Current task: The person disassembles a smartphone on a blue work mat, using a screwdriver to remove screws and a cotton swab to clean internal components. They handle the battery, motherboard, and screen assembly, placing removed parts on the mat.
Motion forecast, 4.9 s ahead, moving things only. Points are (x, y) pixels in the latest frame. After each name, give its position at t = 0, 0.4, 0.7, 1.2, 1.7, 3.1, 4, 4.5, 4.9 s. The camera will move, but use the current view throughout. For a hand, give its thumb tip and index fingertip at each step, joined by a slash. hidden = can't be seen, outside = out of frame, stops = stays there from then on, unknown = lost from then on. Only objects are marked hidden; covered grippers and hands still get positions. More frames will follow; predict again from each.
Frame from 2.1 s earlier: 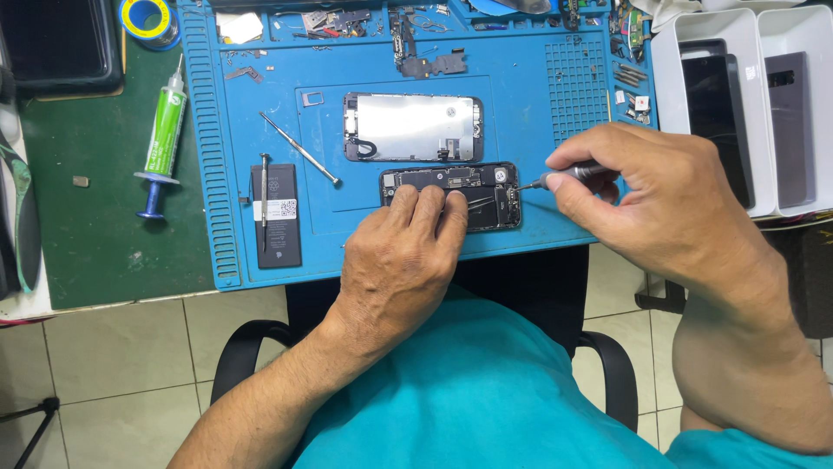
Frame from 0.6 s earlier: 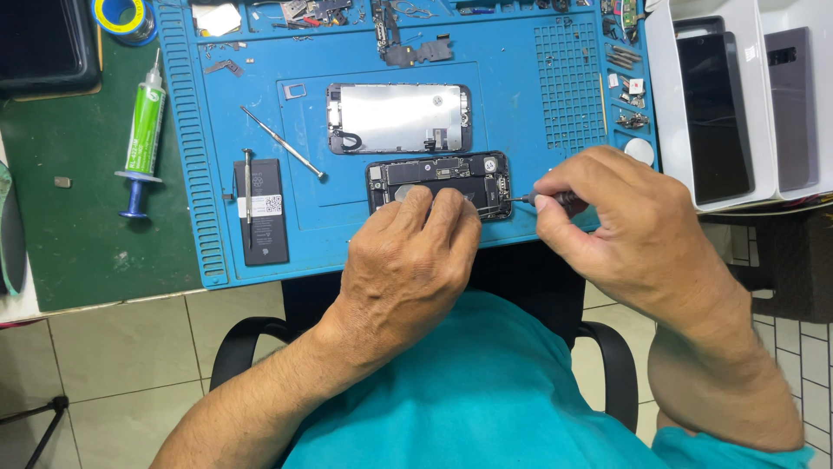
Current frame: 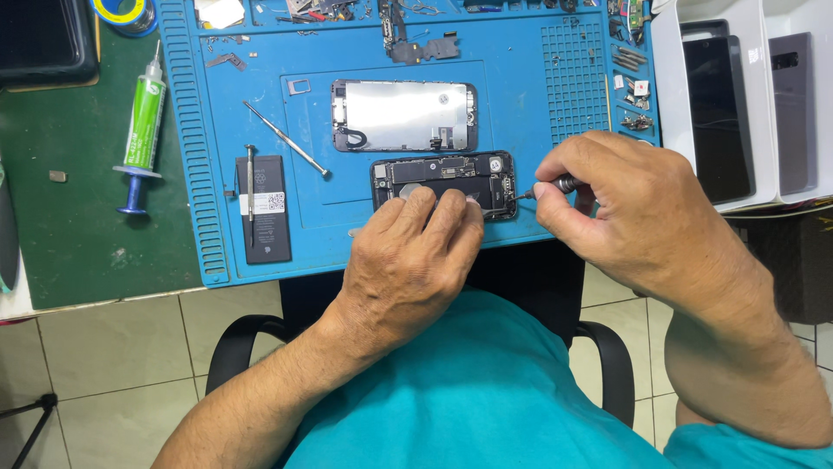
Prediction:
thick silver precision screwdriver: (560, 185) (558, 185) (562, 186) (544, 191) (551, 192) (565, 192) (560, 191) (574, 186) (617, 173)
left hand: (459, 205)/(465, 207) (475, 213)/(468, 234) (474, 214)/(473, 208) (476, 215)/(475, 201) (474, 214)/(474, 203) (472, 217)/(475, 203) (470, 215)/(473, 202) (468, 213)/(474, 199) (478, 211)/(481, 199)
right hand: (542, 186)/(549, 183) (542, 185)/(546, 182) (529, 190)/(555, 189) (526, 215)/(519, 155) (525, 203)/(537, 184) (548, 194)/(546, 183) (548, 193)/(541, 183) (561, 186)/(556, 178) (600, 172)/(602, 157)

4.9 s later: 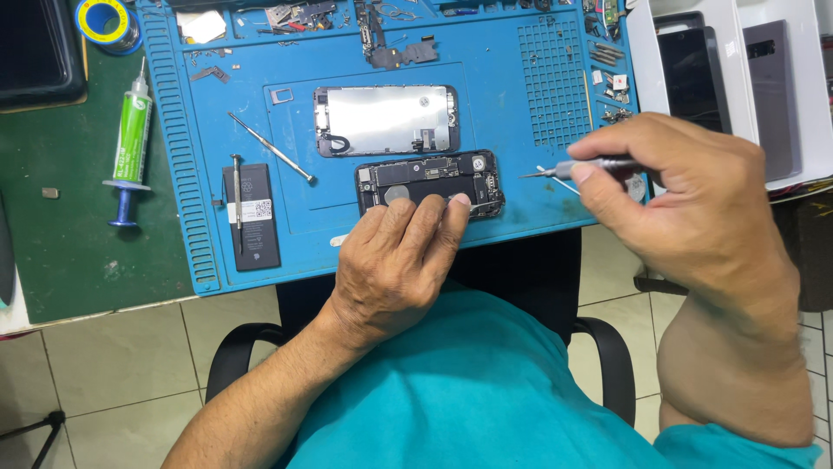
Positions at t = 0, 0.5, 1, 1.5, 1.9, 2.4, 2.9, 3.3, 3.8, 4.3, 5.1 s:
thick silver precision screwdriver: (592, 167) (683, 134) (663, 137) (656, 140) (656, 137) (656, 135) (656, 134) (658, 134) (673, 136) (570, 216) (559, 214)
metal tweezers: (475, 206) (526, 176) (573, 148) (573, 148) (572, 147) (572, 145) (571, 142) (572, 142) (554, 125) (435, 218) (450, 206)
left hand: (458, 210)/(460, 198) (544, 144)/(536, 145) (547, 148)/(546, 142) (544, 149)/(546, 143) (544, 149)/(545, 144) (539, 149)/(538, 148) (540, 145)/(539, 143) (538, 148)/(540, 146) (531, 122)/(527, 124) (417, 216)/(417, 210) (443, 202)/(422, 209)
right hand: (575, 166)/(577, 151) (674, 122)/(674, 114) (649, 129)/(647, 121) (641, 129)/(638, 122) (638, 129)/(635, 121) (636, 127)/(634, 123) (634, 127)/(632, 123) (642, 125)/(639, 120) (658, 127)/(662, 116) (556, 219)/(564, 197) (547, 210)/(552, 203)

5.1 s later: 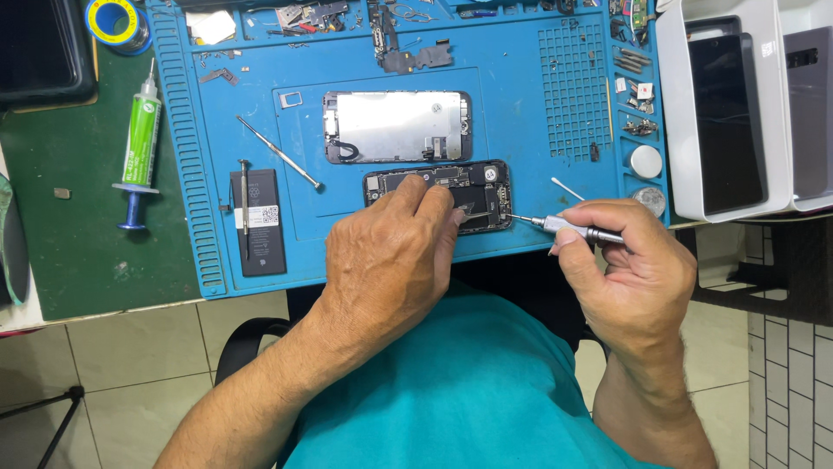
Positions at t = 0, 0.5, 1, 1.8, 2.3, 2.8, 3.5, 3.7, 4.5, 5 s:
thick silver precision screwdriver: (575, 229) (570, 227) (572, 225) (583, 202) (586, 203) (587, 208) (588, 209) (610, 221) (642, 240) (639, 237)
metal tweezers: (462, 218) (462, 217) (463, 215) (463, 218) (464, 217) (462, 217) (462, 217) (473, 208) (559, 153) (532, 152)
black rectangular vibration motor: (492, 205) (492, 205) (492, 205) (492, 205) (492, 205) (492, 205) (492, 205) (494, 201) (588, 142) (564, 141)
left hand: (455, 213)/(433, 219) (454, 212)/(436, 222) (455, 211)/(436, 221) (453, 211)/(433, 221) (453, 209)/(432, 223) (452, 211)/(432, 216) (448, 212)/(430, 218) (456, 203)/(440, 207) (553, 142)/(527, 146) (525, 143)/(496, 151)
right hand: (564, 225)/(568, 218) (556, 220)/(562, 215) (558, 219)/(565, 214) (565, 197)/(569, 194) (572, 195)/(575, 193) (574, 200)/(577, 195) (578, 200)/(581, 197) (604, 211)/(601, 208) (643, 235)/(642, 224) (644, 235)/(640, 222)

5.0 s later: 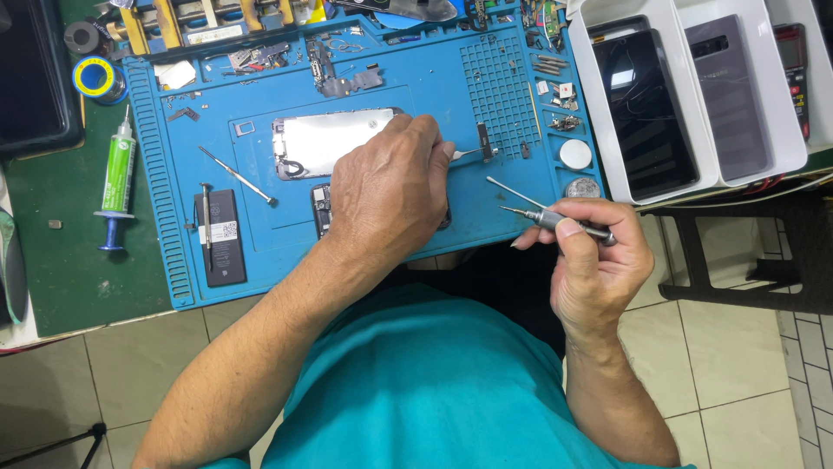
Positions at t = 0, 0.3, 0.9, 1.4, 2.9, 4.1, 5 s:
thick silver precision screwdriver: (564, 224) (563, 222) (563, 221) (562, 220) (574, 181) (598, 200) (598, 199)
metal tweezers: (458, 155) (455, 154) (457, 153) (457, 156) hidden (482, 168) (473, 206)
black rectangular vibration motor: (484, 142) (479, 141) (481, 141) (481, 144) (468, 137) (487, 135) hidden
left hand: (450, 148)/(426, 157) (444, 146)/(423, 156) (448, 144)/(428, 152) (445, 141)/(432, 153) (396, 201)/(385, 194) (473, 173)/(467, 138) (462, 178)/(472, 163)
right hand: (566, 221)/(563, 210) (565, 219)/(562, 210) (566, 216)/(561, 206) (563, 215)/(562, 208) (567, 175)/(580, 169) (595, 198)/(611, 186) (594, 197)/(613, 185)

